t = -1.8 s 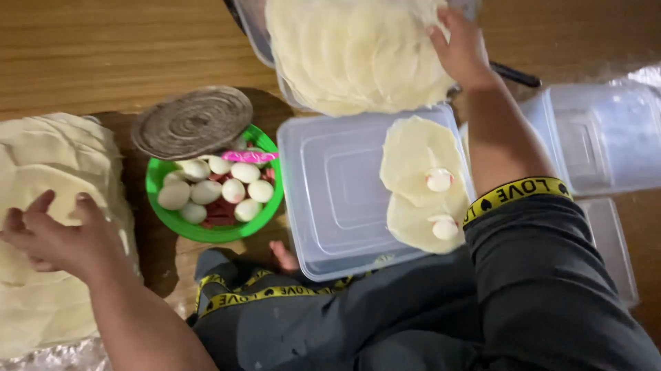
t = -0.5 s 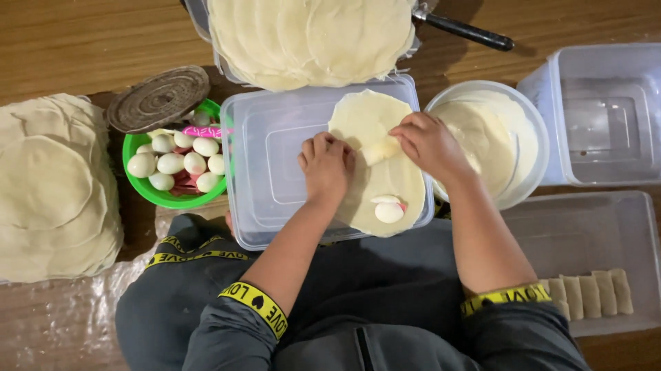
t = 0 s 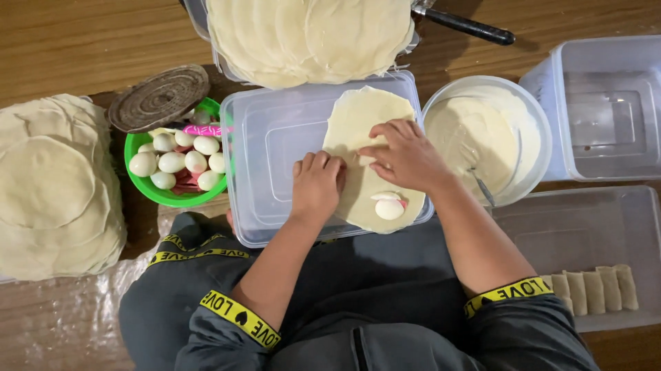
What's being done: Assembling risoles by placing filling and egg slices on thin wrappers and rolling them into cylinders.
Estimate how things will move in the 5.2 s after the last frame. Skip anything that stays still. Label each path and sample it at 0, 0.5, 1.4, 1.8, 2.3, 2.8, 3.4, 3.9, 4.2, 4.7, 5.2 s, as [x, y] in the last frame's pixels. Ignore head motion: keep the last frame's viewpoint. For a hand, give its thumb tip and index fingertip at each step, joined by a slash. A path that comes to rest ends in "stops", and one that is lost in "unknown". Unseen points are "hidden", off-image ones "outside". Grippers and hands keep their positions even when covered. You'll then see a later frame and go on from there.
thin wrapper with egg filling (risol): [368, 132] [383, 127] [367, 123] [367, 120] [363, 111] [366, 102] [366, 112] [369, 102] [378, 164] [470, 269] [617, 288]
left hand: [346, 173]/[339, 169] [386, 182]/[382, 157] [373, 157]/[370, 145] [369, 146]/[360, 136] [351, 127]/[344, 115] [352, 122]/[352, 98] [350, 124]/[347, 103] [351, 119]/[352, 98] [334, 130]/[389, 137] [378, 215]/[480, 222] [469, 299]/[470, 285]
right hand: [373, 164]/[369, 152] [426, 145]/[425, 143] [385, 157]/[385, 140] [388, 140]/[389, 126] [388, 114]/[389, 107] [380, 115]/[371, 96] [385, 112]/[387, 106] [376, 110]/[377, 87] [398, 137]/[389, 119] [478, 305]/[467, 256] [601, 300]/[603, 287]

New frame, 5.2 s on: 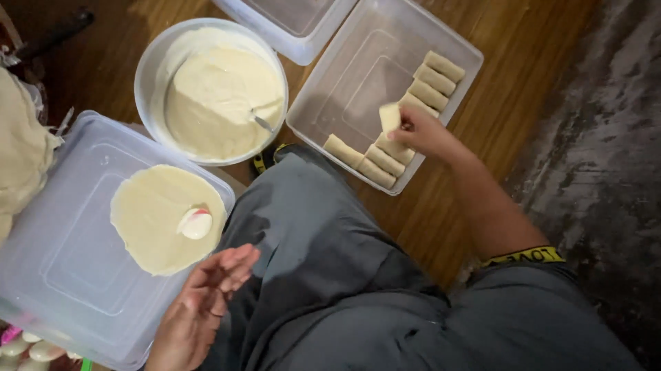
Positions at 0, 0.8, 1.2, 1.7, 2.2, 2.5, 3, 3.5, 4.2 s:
thin wrapper with egg filling (risol): [167, 218] [160, 214] [154, 230] [153, 225] [157, 226] [162, 211] [157, 219] [159, 220] [155, 214]
left hand: [191, 288]/[235, 250] [200, 260]/[186, 258] [167, 263]/[160, 269] [165, 260]/[156, 266] [153, 280]/[154, 276] [217, 254]/[184, 233] [201, 255]/[176, 236] [181, 249]/[162, 241] [174, 242]/[159, 236]
right hand: [395, 137]/[391, 125] [245, 195]/[235, 190] [195, 237]/[191, 236] [170, 272]/[159, 268] [204, 227]/[171, 223] [200, 213]/[196, 213] [178, 245]/[170, 244] [181, 246]/[155, 234] [164, 213]/[133, 217]

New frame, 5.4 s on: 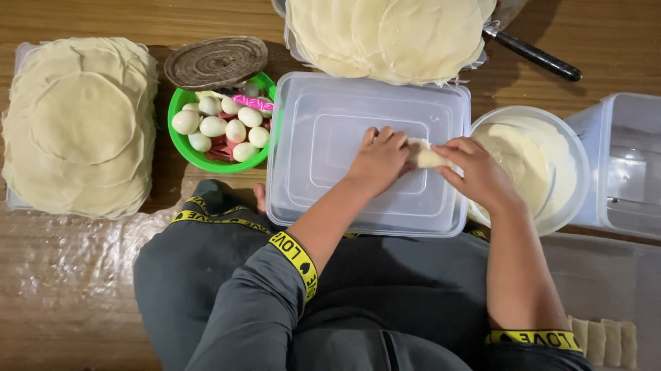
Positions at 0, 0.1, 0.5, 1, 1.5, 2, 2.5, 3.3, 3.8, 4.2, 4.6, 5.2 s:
thin wrapper with egg filling (risol): [427, 156] [428, 151] [434, 139] [418, 180] [556, 272] [548, 289] [521, 268] hidden hidden hidden hidden hidden
thin round wrapper: hidden hidden hidden hidden hidden hidden hidden hidden [364, 18] [364, 18] [371, 21] [379, 28]
left hand: [414, 166]/[406, 156] [413, 155]/[413, 137] [414, 147]/[417, 129] [385, 151]/[435, 157] [481, 254]/[547, 287] [447, 311]/[450, 301] [252, 203]/[268, 192] [153, 96]/[142, 92] [157, 88]/[145, 83] [160, 90]/[148, 83] [161, 90]/[150, 84] [168, 91]/[161, 85]
right hand: [441, 171]/[438, 153] [445, 161]/[444, 146] [441, 152]/[439, 129] [440, 224]/[456, 146] [602, 285]/[554, 249] [543, 292]/[557, 275] [524, 276]/[527, 279] outside [347, 72]/[354, 65] [350, 68]/[355, 70] [358, 80]/[358, 70] [371, 52]/[374, 42]

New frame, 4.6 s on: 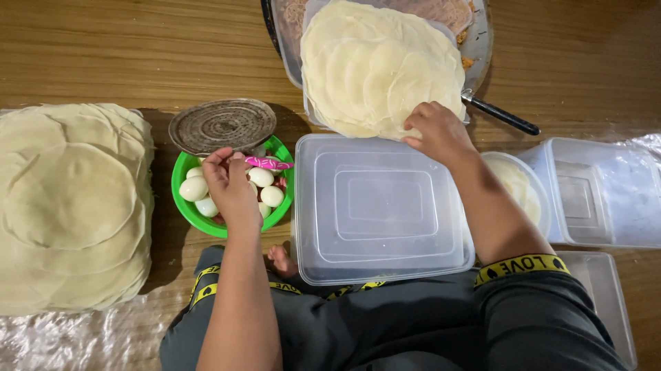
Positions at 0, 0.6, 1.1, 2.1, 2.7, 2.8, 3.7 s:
thin round wrapper: [426, 93] [424, 96] [465, 74] [418, 256] [375, 214] [375, 222] [352, 247]
left hand: [240, 155]/[228, 150] [244, 156]/[235, 150] [253, 156]/[249, 150] [411, 281]/[406, 273] [388, 263]/[385, 267] [385, 276]/[380, 280] outside
right hand: [409, 139]/[410, 130] [421, 116]/[420, 107] [510, 51]/[510, 53] [447, 264]/[449, 252] [436, 245]/[422, 240] [428, 254]/[418, 247] [456, 268]/[448, 260]

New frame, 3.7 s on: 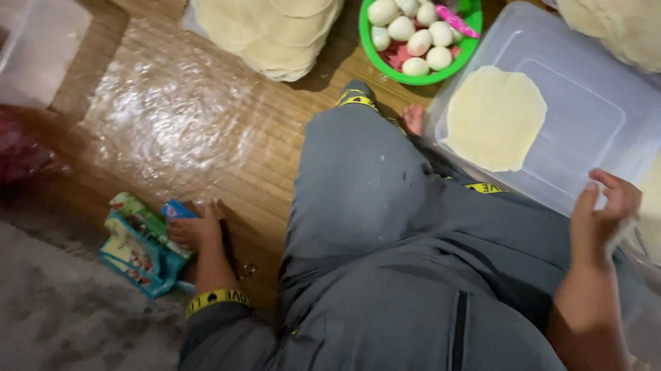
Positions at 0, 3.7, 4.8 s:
left hand: [211, 200]/[170, 216] outside outside
right hand: [596, 188]/[594, 176] outside outside

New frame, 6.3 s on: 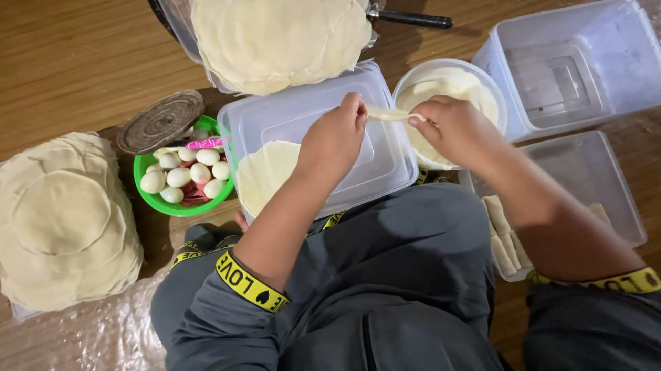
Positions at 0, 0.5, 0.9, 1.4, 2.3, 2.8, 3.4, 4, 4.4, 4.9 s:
thin round wrapper: [390, 115] [372, 148] [381, 159] stops
thin round wrapper: hidden hidden hidden [275, 13] [272, 7] [270, 15] [272, 12] [275, 3] [293, 4] [331, 38]
left hand: [361, 117]/[358, 119] [354, 212]/[354, 187] [269, 57]/[240, 32] [265, 14]/outside [230, 14]/outside [231, 19]/[226, 6] [228, 11]/[224, 4] [243, 5]/outside [283, 14]/[280, 8] [298, 36]/[299, 35]
right hand: [416, 121]/[417, 119] [400, 182]/[398, 174] [300, 30]/[294, 13] outside outside outside outside outside outside [355, 41]/[354, 29]

